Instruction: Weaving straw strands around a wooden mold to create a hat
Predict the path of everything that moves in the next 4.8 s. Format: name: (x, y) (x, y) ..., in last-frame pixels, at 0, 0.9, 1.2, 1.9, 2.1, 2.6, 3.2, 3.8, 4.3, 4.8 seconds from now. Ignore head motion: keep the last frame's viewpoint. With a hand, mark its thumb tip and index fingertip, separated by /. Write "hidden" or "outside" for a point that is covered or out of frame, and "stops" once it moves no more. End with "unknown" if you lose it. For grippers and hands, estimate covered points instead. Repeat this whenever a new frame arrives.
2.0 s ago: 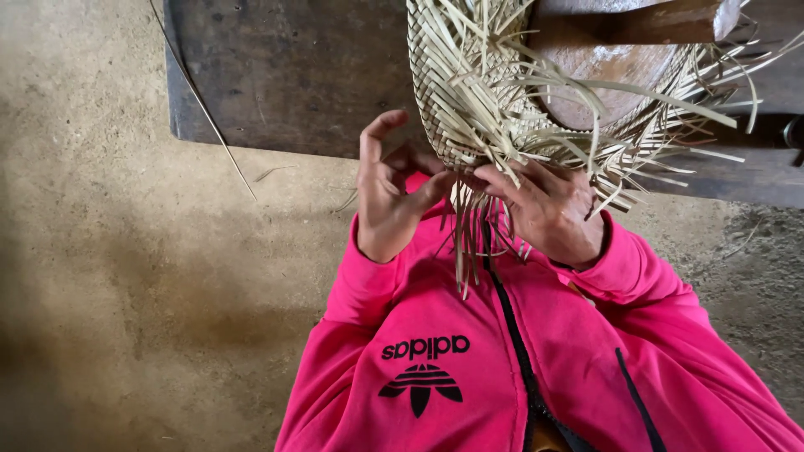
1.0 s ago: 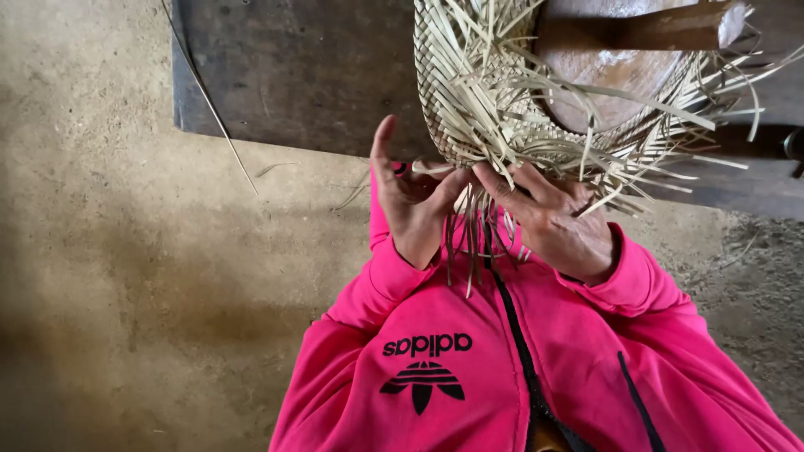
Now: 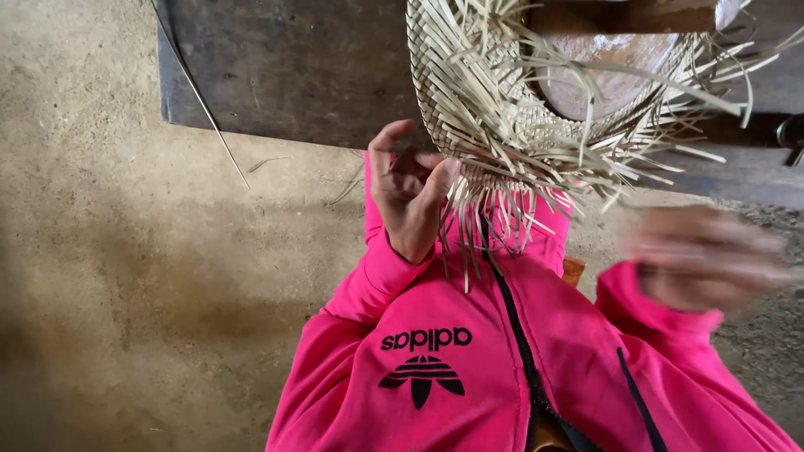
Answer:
left hand: (451, 164)/(410, 132) (462, 168)/(438, 137) (463, 168)/(450, 146) (458, 172)/(453, 153) (460, 174)/(458, 158) (449, 179)/(443, 149) (428, 236)/(433, 237) (445, 167)/(446, 167) (459, 171)/(452, 174) (437, 168)/(416, 152)
right hand: (708, 276)/(677, 257) (515, 181)/(495, 183) (503, 176)/(488, 180) (504, 175)/(483, 178) (500, 178)/(485, 181) (492, 178)/(481, 178) (496, 180)/(486, 176) (493, 182)/(486, 177) (494, 182)/(487, 174) (537, 190)/(476, 173)

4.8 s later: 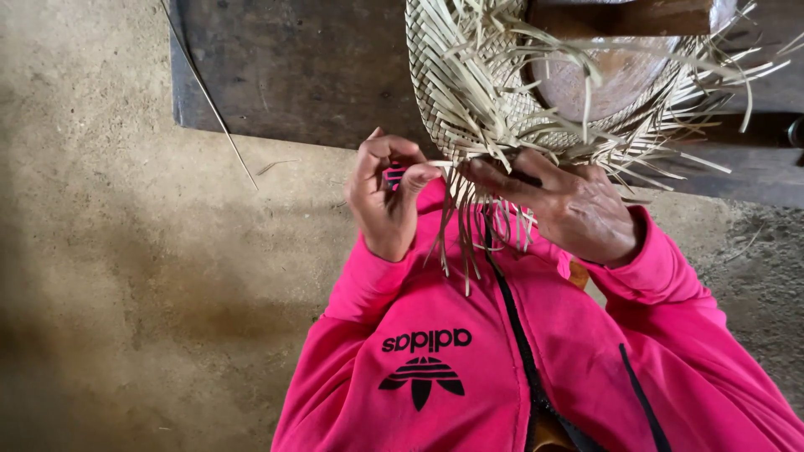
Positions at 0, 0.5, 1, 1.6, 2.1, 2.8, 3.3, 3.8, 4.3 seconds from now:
left hand: (436, 165)/(415, 150) (464, 169)/(408, 120) (460, 172)/(434, 128) (457, 168)/(436, 134) (442, 164)/(426, 131) (440, 166)/(427, 132) (443, 169)/(432, 133) (432, 179)/(430, 165) (438, 189)/(436, 189)
right hand: (537, 187)/(475, 171) (625, 198)/(561, 182) (527, 203)/(497, 193) (517, 180)/(486, 178) (505, 180)/(464, 174) (484, 178)/(467, 176) (495, 165)/(463, 170) (479, 175)/(470, 170) (477, 172)/(465, 170)

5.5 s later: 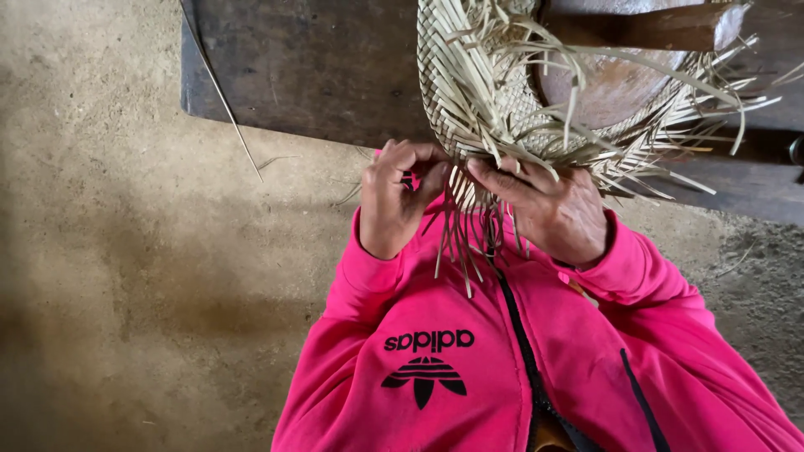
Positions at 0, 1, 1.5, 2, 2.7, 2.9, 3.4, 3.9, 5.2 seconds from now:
left hand: (453, 165)/(448, 160) (456, 161)/(397, 114) (464, 163)/(434, 120) (464, 162)/(436, 123) (456, 170)/(442, 136) (457, 167)/(447, 135) (449, 175)/(440, 133) (444, 205)/(448, 198) (428, 200)/(445, 201)
right hand: (511, 178)/(471, 171) (610, 204)/(578, 193) (524, 186)/(493, 176) (516, 188)/(483, 172) (517, 183)/(477, 172) (511, 174)/(477, 169) (492, 175)/(479, 172) (493, 174)/(485, 171) (491, 176)/(476, 166)

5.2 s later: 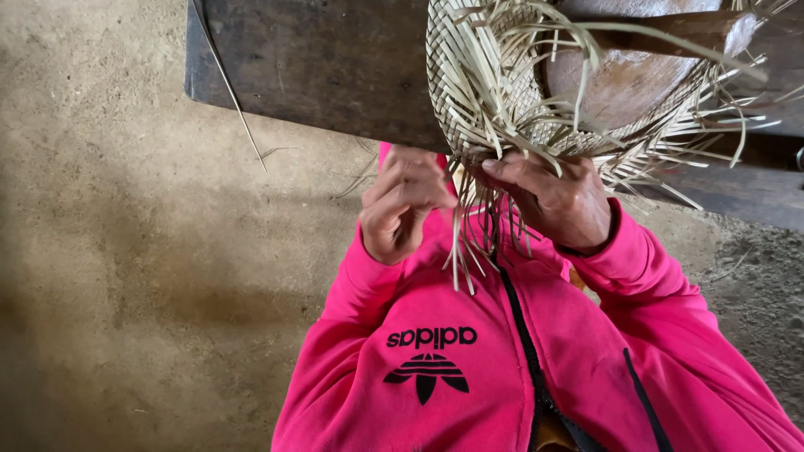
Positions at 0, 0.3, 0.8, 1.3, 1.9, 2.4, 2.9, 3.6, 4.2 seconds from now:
left hand: (438, 198)/(455, 199) (438, 179)/(443, 162) (445, 184)/(431, 144) (420, 223)/(432, 204) (409, 208)/(388, 159) (398, 174)/(424, 171) (443, 192)/(442, 192) (448, 162)/(429, 146) (458, 155)/(420, 124)

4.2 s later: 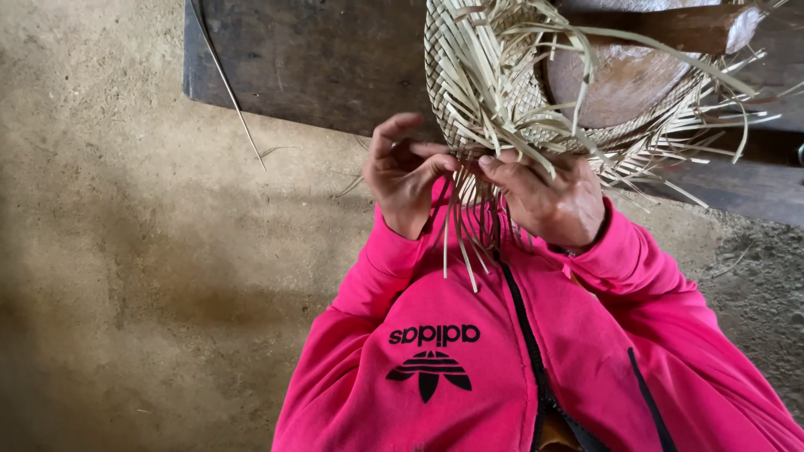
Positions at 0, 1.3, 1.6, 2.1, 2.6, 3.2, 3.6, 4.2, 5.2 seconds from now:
woven straw hat: (579, 78) (578, 77) (575, 76) (581, 73) (576, 80) (587, 79) (586, 78) (631, 55) outside
small pink metal clipper: hidden hidden hidden hidden hidden hidden hidden (728, 191) outside
left hand: (459, 154)/(420, 122) (444, 164)/(393, 122) (468, 196)/(405, 125) (470, 158)/(463, 161) (457, 160)/(457, 158) (428, 151)/(428, 148) (397, 172)/(406, 181) (409, 148)/(361, 95) (522, 109)/(536, 92)
right hand: (497, 167)/(489, 166) (527, 195)/(475, 166) (520, 193)/(466, 158) (525, 185)/(478, 161) (616, 202)/(555, 173) (608, 253)/(598, 247) (617, 267)/(620, 242) (676, 174)/(749, 130) outside

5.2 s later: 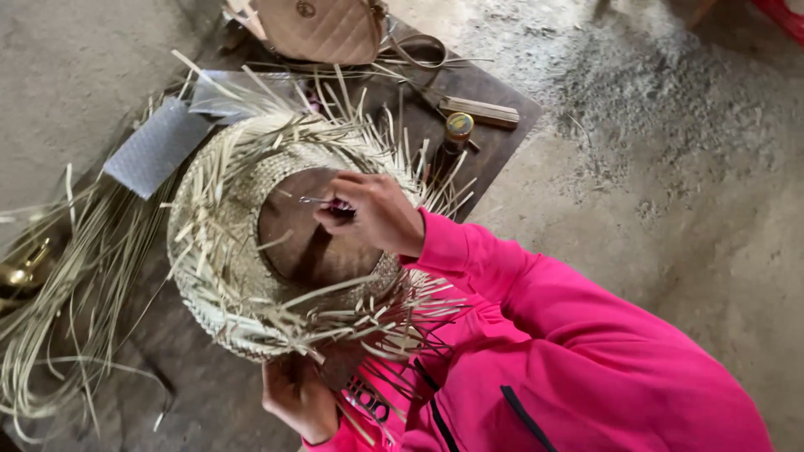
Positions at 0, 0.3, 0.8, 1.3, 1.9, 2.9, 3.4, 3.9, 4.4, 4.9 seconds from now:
woven straw hat: (301, 235) (299, 235) (299, 234) (303, 221) (307, 264) (309, 244) (304, 233) (306, 234) (307, 238) (293, 243)
small pink metal clipper: (333, 205) (342, 207) (349, 210) (352, 214) (449, 274) (448, 306) (431, 267) (435, 263) (444, 230) (462, 169)
left hand: (309, 358)/(299, 349) (306, 358)/(299, 358) (294, 384)/(310, 384) (312, 421)/(322, 413) (329, 393)/(338, 401) (294, 377)/(306, 379) (284, 378)/(300, 374) (288, 375)/(309, 381) (287, 368)/(298, 373) (249, 402)/(251, 392)
right hand: (323, 207)/(336, 209) (316, 212)/(327, 207) (318, 211)/(322, 207) (324, 222)/(320, 187) (429, 274)/(424, 265) (433, 311)/(426, 299) (416, 278)/(421, 275) (419, 276)/(426, 272) (429, 273)/(437, 264) (420, 177)/(413, 176)

